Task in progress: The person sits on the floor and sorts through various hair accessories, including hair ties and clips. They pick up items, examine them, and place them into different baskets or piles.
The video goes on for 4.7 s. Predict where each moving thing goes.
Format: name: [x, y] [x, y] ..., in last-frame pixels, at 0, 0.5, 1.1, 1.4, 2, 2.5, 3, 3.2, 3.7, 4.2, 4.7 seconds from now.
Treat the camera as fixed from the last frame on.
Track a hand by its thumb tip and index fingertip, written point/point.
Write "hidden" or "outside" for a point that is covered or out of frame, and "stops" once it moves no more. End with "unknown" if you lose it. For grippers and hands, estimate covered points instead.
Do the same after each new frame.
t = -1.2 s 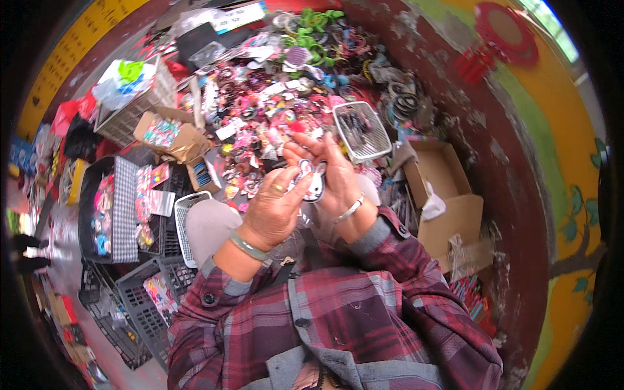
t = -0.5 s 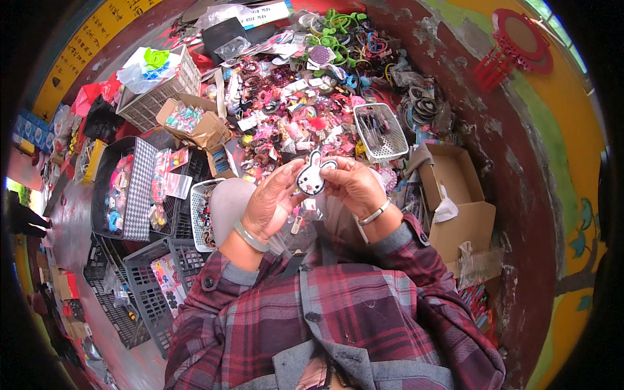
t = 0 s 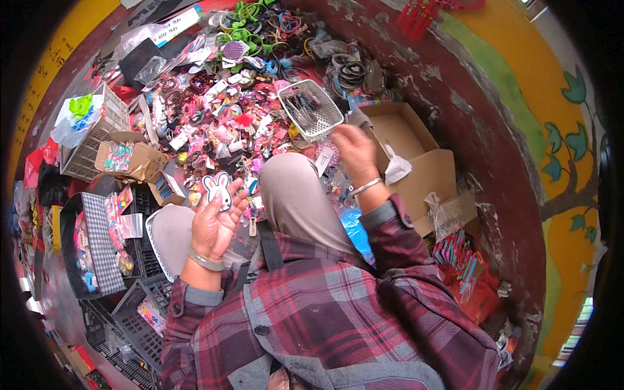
white bunny hair clip: [217, 192] [224, 186] [224, 184] [214, 183] [229, 203] [207, 203] [195, 208] [185, 200] [187, 203] [194, 205] [192, 208]
white wiping cloth: [396, 167] [395, 166] [400, 156] [316, 117] [209, 162] [187, 187] [171, 203] [170, 213] [157, 191] [194, 161] [179, 172]
left hand: [217, 194]/[224, 178] [203, 179]/[229, 170] [209, 179]/[225, 159] [217, 192]/[216, 161] [227, 216]/[230, 184] [211, 214]/[210, 183] [169, 191]/[187, 172] [169, 195]/[178, 178] [171, 197]/[177, 179] [178, 198]/[192, 174] [178, 200]/[189, 180]
right hand: [336, 136]/[334, 130] [392, 174]/[400, 172] [404, 149]/[407, 155] [334, 105]/[336, 102] [228, 148]/[234, 143] [213, 174]/[207, 177] [198, 199]/[183, 195] [196, 219]/[184, 221] [192, 174]/[174, 168] [222, 147]/[209, 141] [207, 162]/[196, 159]

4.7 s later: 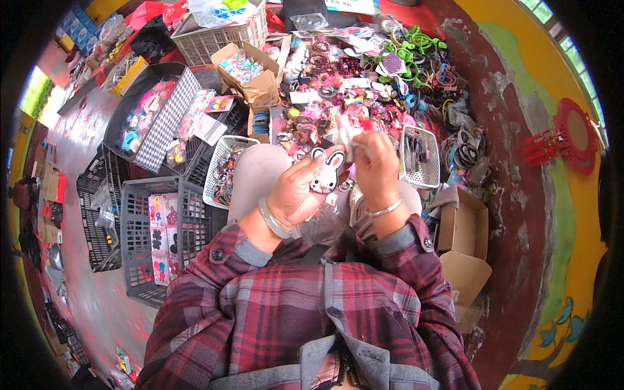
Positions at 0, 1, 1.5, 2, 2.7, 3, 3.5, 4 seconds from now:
white bunny hair clip: [326, 171] [319, 160] [311, 156] [312, 160] [313, 156] [318, 161] [316, 151] [286, 151]
white wiping cloth: [349, 136] [346, 137] [331, 138] [315, 139] [344, 140] [333, 134] [317, 151] [350, 167]
left hand: [321, 154]/[339, 147] [310, 149]/[329, 140] [301, 139]/[322, 131] [302, 137]/[322, 127] [303, 137]/[326, 129] [313, 137]/[333, 128] [308, 134]/[328, 122] [274, 128]/[288, 144]
right hand: [362, 146]/[359, 137] [363, 139]/[364, 127] [328, 189]/[322, 186] [324, 164]/[313, 150] [362, 145]/[351, 142] [330, 166]/[322, 162] [336, 158]/[323, 154] [363, 168]/[359, 168]

